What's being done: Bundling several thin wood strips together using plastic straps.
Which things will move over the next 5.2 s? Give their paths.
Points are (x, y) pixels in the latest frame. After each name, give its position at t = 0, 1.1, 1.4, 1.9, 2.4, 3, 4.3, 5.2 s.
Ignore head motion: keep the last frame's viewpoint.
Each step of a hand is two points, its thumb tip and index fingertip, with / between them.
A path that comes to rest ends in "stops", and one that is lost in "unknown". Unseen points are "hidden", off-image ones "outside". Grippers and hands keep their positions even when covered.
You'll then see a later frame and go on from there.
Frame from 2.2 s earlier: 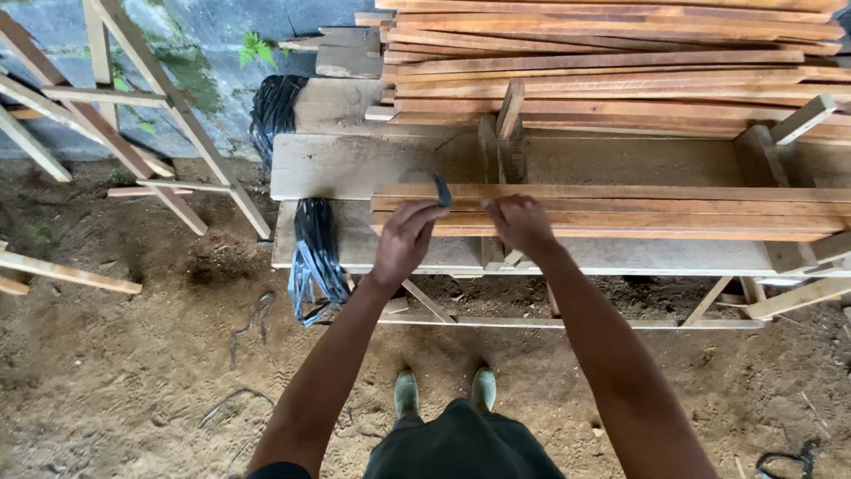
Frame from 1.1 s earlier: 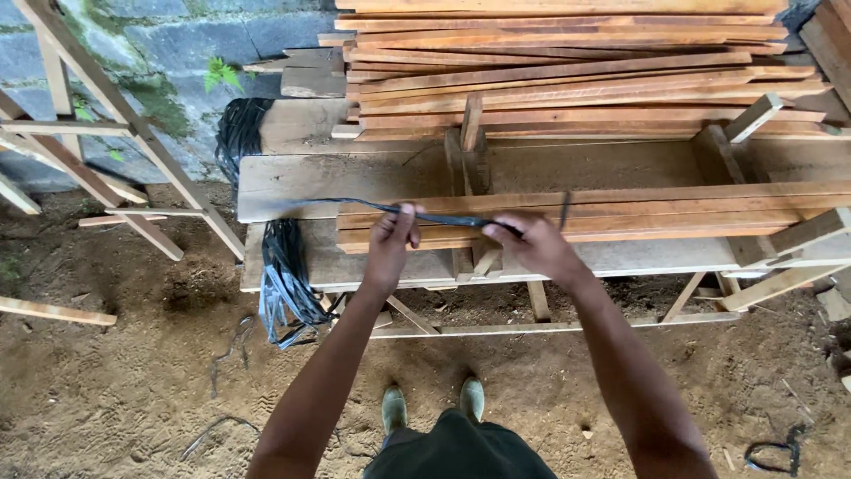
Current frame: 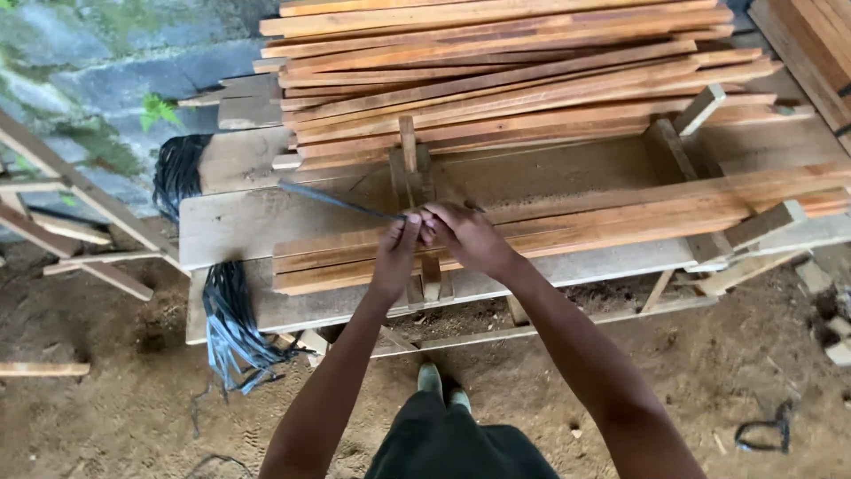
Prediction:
black plastic strap: (396, 218) (469, 171) (498, 157) (574, 128) (541, 153) (523, 195) (521, 204) (529, 226)
left hand: (413, 217)/(428, 222) (414, 175)/(431, 178) (436, 160)/(452, 165) (448, 152)/(461, 155) (489, 206)/(485, 210) (510, 236)/(506, 240) (487, 284)/(490, 269) (490, 302)/(495, 298)
right hand: (425, 224)/(416, 211) (506, 174)/(503, 171) (536, 158)/(530, 152) (588, 133)/(582, 126) (559, 153)/(552, 150) (540, 185)/(531, 189) (525, 200)/(532, 204) (540, 259)/(535, 235)

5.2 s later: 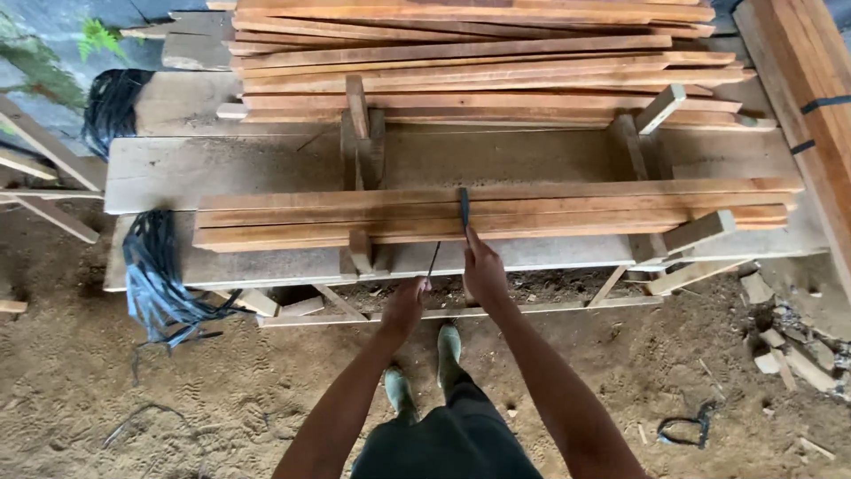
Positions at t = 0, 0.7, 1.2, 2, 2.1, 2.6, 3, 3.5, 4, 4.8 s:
black plastic strap: (464, 216) (402, 237) (405, 246) (400, 238) (404, 232) (399, 222) (397, 212) (396, 214) (393, 209) (400, 214)
left hand: (422, 288)/(429, 285) (389, 350)/(390, 350) (415, 318)/(416, 320) (406, 279)/(406, 278) (402, 253)/(403, 249) (390, 164)/(391, 164) (394, 167)/(398, 180) (395, 181)/(398, 169) (403, 180)/(397, 177) (408, 182)/(409, 188)
right hand: (468, 250)/(467, 225) (411, 254)/(402, 244) (418, 294)/(407, 284) (417, 279)/(421, 276) (410, 269)/(420, 272) (399, 182)/(405, 192) (405, 156)/(410, 170) (408, 170)/(411, 167) (414, 165)/(416, 162) (412, 166)/(413, 179)

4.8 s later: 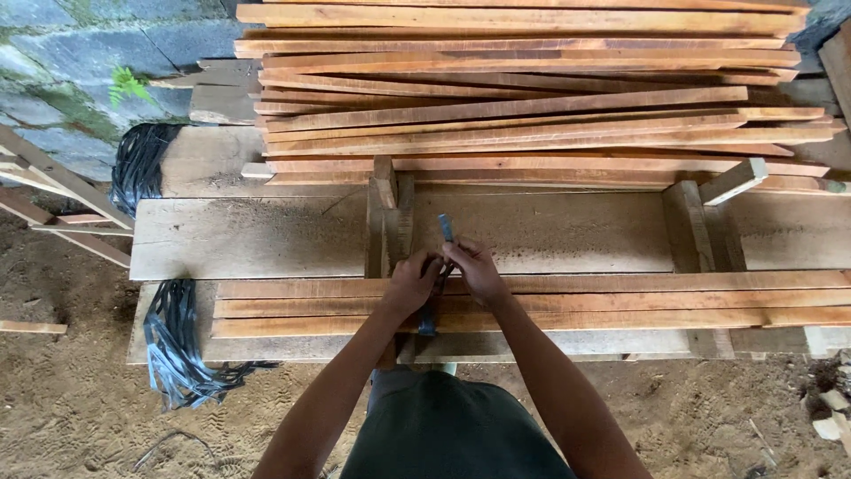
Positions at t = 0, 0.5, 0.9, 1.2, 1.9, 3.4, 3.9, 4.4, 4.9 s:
left hand: (440, 259)/(440, 262) (418, 255)/(413, 282) (418, 240)/(419, 271) (433, 239)/(412, 237) (423, 250)/(423, 249) (435, 254)/(423, 274) (427, 254)/(415, 272) (422, 296)/(416, 298) (439, 246)/(443, 269)

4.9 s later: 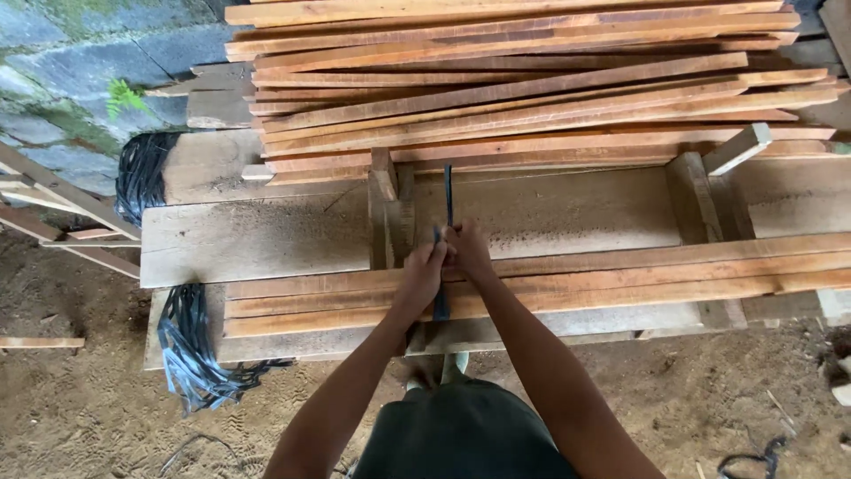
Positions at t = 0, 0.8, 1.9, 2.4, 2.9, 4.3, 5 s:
black plastic strap: (441, 286) (430, 281) (427, 279) (428, 268) (430, 278) (430, 285) (425, 284)
left hand: (445, 236)/(450, 259) (414, 285)/(427, 305) (414, 278)/(428, 299) (415, 262)/(422, 289) (413, 281)/(438, 287) (417, 278)/(435, 294) (413, 277)/(422, 301)
right hand: (448, 230)/(454, 244) (441, 220)/(443, 225) (427, 220)/(428, 235) (450, 211)/(453, 221) (419, 212)/(422, 224) (418, 218)/(426, 230) (424, 211)/(424, 227)

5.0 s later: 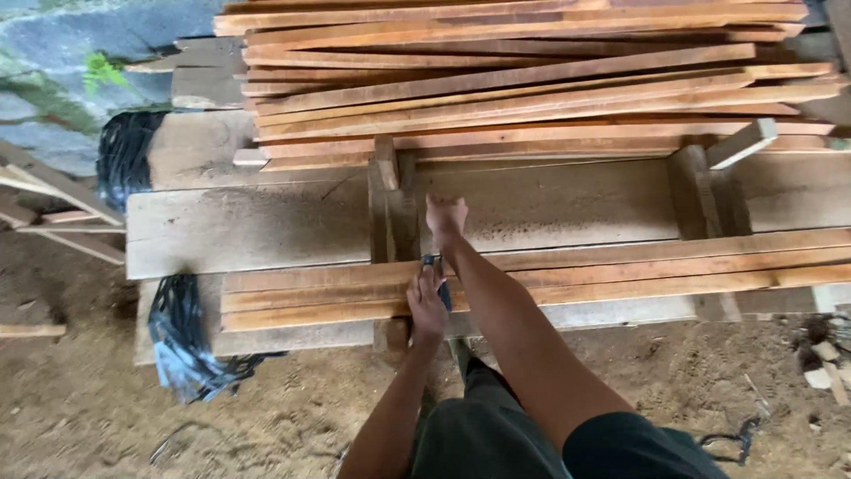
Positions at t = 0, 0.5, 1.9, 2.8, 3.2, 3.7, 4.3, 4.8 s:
left hand: (430, 265)/(439, 289) (428, 263)/(444, 282) (419, 271)/(437, 279) (410, 250)/(424, 269) (430, 229)/(431, 248) (424, 225)/(427, 245) (407, 276)/(410, 274) (437, 263)/(428, 275)
right hand: (433, 199)/(434, 215) (425, 201)/(431, 210) (430, 206)/(429, 221) (452, 204)/(453, 219) (471, 256)/(477, 271) (452, 281)/(452, 287) (460, 283)/(467, 292) (457, 277)/(447, 269)

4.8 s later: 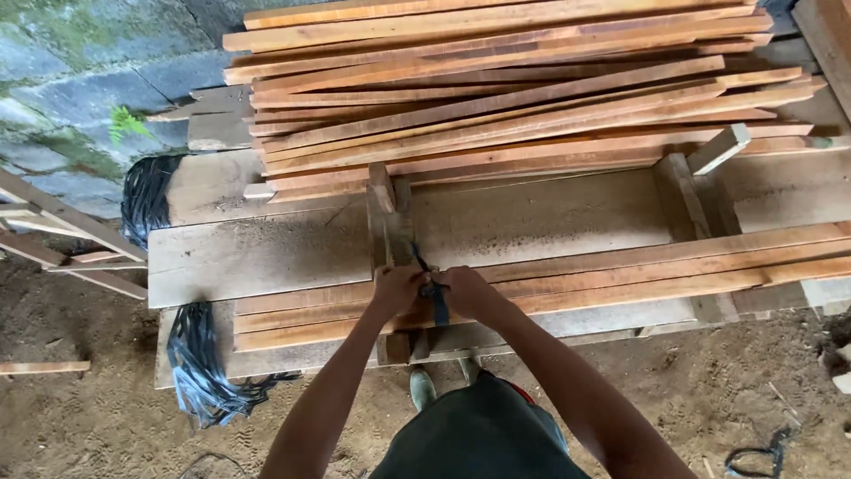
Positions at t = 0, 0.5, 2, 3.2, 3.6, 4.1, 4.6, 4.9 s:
left hand: (426, 274)/(418, 286) (425, 258)/(424, 269) (431, 273)/(426, 270) (428, 276)/(415, 265) (424, 270)/(405, 266) (428, 273)/(422, 267) (436, 274)/(427, 270) (428, 276)/(426, 275)
right hand: (442, 286)/(433, 279) (444, 287)/(432, 277) (410, 217)/(421, 208) (431, 277)/(428, 264) (431, 275)/(430, 268) (427, 272)/(444, 273) (432, 269)/(442, 276) (434, 267)/(439, 266)

